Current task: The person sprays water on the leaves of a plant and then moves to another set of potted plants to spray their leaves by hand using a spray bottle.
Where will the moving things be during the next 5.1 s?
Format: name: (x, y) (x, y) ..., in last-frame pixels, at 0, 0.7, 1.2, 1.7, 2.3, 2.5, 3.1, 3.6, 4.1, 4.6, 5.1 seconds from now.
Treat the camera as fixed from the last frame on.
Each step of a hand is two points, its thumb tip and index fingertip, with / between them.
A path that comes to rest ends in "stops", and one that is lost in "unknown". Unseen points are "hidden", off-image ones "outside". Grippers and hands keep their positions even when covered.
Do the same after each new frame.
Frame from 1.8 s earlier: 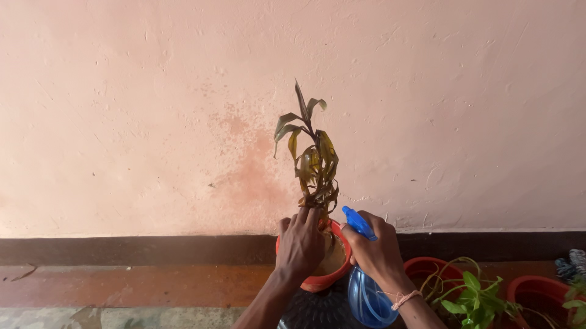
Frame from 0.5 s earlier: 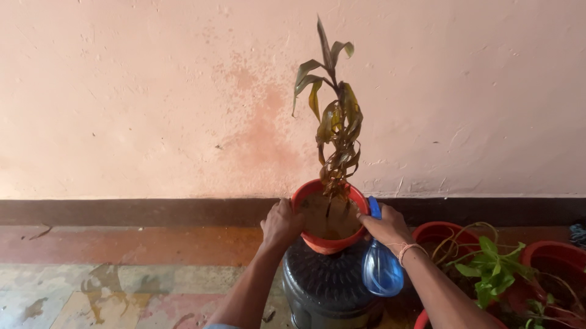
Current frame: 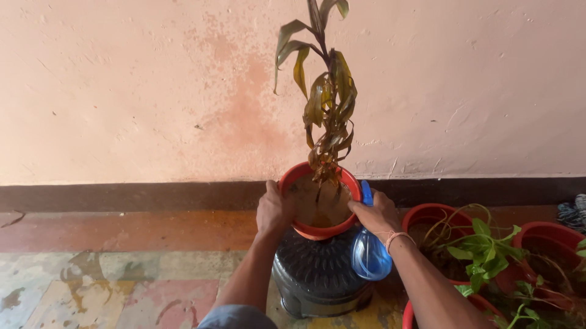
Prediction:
blue spray bottle: (371, 245) (367, 242) (366, 240) (366, 243) (338, 241) (304, 243) (225, 275) (213, 281) (233, 261) (396, 259) (527, 303)
red pot with tall wilted plant: (320, 197) (318, 194) (318, 196) (318, 196) (289, 199) (257, 206) (188, 257) (180, 268) (180, 261) stops
left hand: (287, 191)/(278, 191) (285, 192)/(280, 189) (287, 192)/(281, 189) (286, 192)/(280, 190) (253, 187)/(251, 199) (220, 198)/(217, 210) (151, 271)/(150, 274) (164, 280)/(137, 283) (218, 230)/(201, 232) (341, 226)/(332, 202) (435, 241)/(420, 218)
right hand: (350, 201)/(353, 200) (351, 198)/(353, 197) (351, 196)/(354, 196) (353, 196)/(355, 198) (320, 199)/(327, 205) (285, 201)/(288, 201) (205, 247)/(211, 247) (189, 254)/(199, 254) (206, 235)/(217, 234) (371, 214)/(378, 212) (525, 245)/(523, 255)

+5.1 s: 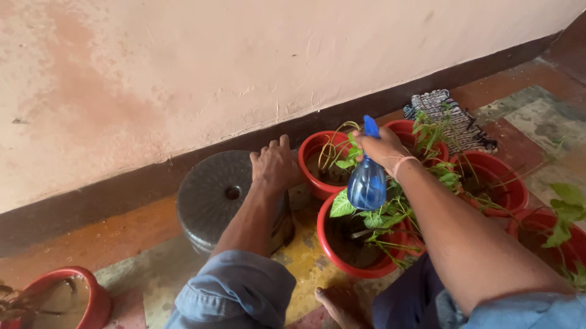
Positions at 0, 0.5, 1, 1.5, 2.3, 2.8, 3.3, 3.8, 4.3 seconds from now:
blue spray bottle: (367, 176) (379, 173) (376, 177) (373, 173) (368, 176) (364, 154) (352, 117) (300, 155) (289, 145)
red pot with broad-leaved green plant: (331, 162) (331, 162) (327, 164) (327, 165) (319, 168) (315, 151) (279, 112) (210, 180) (210, 187)
left hand: (298, 158)/(283, 145) (302, 159)/(298, 146) (308, 156)/(294, 149) (306, 164)/(291, 151) (298, 162)/(282, 152) (293, 147)/(276, 143) (230, 114)/(206, 100) (151, 171)/(106, 157) (200, 177)/(178, 129)
right hand: (355, 135)/(357, 144) (373, 146)/(376, 147) (365, 155)/(367, 158) (358, 149)/(355, 154) (352, 152)/(353, 152) (340, 122)/(340, 126) (332, 52)/(325, 72) (256, 114)/(267, 123) (272, 95)/(256, 90)

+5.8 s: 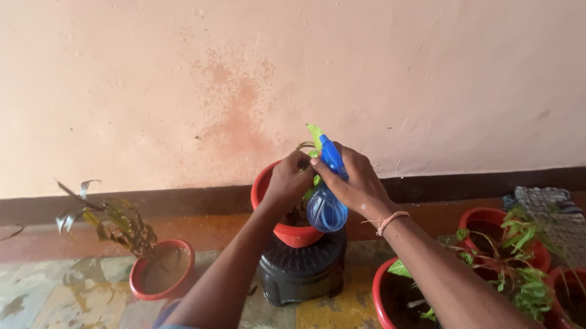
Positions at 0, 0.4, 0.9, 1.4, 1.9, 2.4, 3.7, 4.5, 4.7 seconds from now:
blue spray bottle: (328, 195) (355, 202) (344, 199) (354, 209) (356, 204) (353, 208) stops
left hand: (313, 165)/(309, 164) (290, 157)/(290, 169) (285, 147)/(285, 156) (283, 148)/(289, 150) (279, 151)/(284, 158) (274, 149)/(279, 149) (278, 154)/(282, 149) stops
right hand: (315, 162)/(324, 161) (338, 159)/(339, 155) (338, 167)/(334, 162) (334, 179)/(329, 184) (338, 175)/(336, 180) (340, 174)/(324, 167) (327, 180)/(322, 170) (327, 181)/(331, 187) (329, 179)/(325, 176)

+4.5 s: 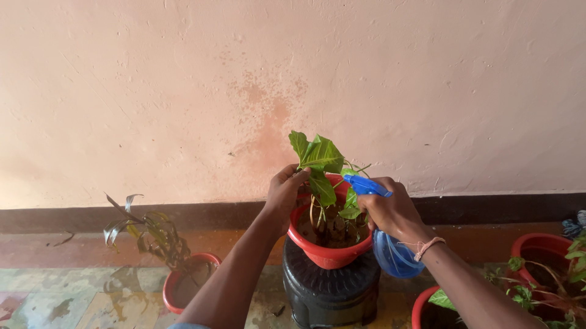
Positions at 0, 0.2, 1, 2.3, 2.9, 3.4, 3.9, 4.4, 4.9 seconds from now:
right hand: (361, 201)/(364, 207) (363, 200)/(358, 195) (367, 199)/(361, 195) (361, 204)/(361, 205) (363, 202)/(355, 188) (362, 201)/(355, 196) (362, 200)/(352, 184) (363, 198)/(361, 201) (364, 198)/(356, 191)

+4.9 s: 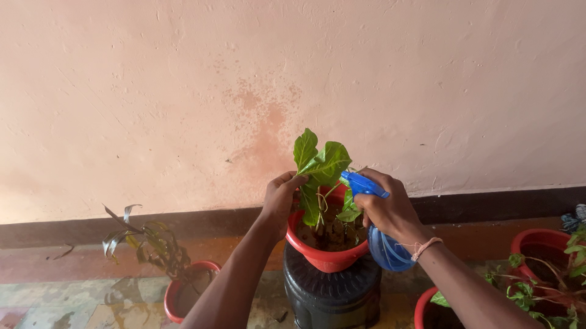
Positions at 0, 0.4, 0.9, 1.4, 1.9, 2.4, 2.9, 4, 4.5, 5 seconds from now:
right hand: (360, 199)/(351, 192) (360, 199)/(362, 203) (359, 199)/(355, 197) (362, 198)/(363, 204) (360, 198)/(354, 192) (364, 196)/(367, 204) (363, 196)/(358, 184) (365, 195)/(362, 196) (366, 198)/(367, 189) (360, 197)/(357, 191)

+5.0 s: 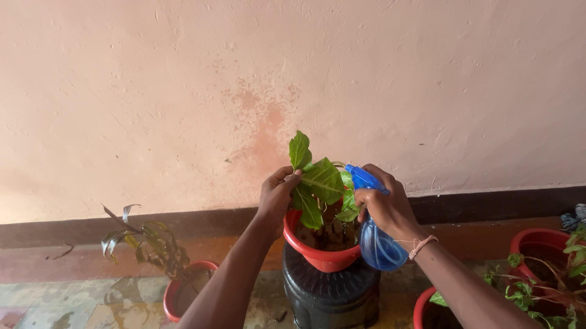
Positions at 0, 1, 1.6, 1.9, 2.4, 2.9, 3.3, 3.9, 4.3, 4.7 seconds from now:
left hand: (299, 171)/(305, 171) (299, 174)/(305, 173) (299, 174)/(305, 174) (300, 174)/(305, 174) (299, 173)/(305, 174) (298, 173)/(305, 174) (298, 172)/(305, 172) (298, 171)/(305, 172) (292, 172)/(300, 171) (285, 184)/(294, 163)
right hand: (359, 196)/(356, 191) (359, 197)/(357, 197) (360, 193)/(361, 198) (359, 194)/(356, 191) (357, 196)/(358, 202) (357, 200)/(351, 199) (356, 198)/(357, 202) (357, 199)/(358, 205) (357, 199)/(354, 200) (358, 199)/(354, 193)

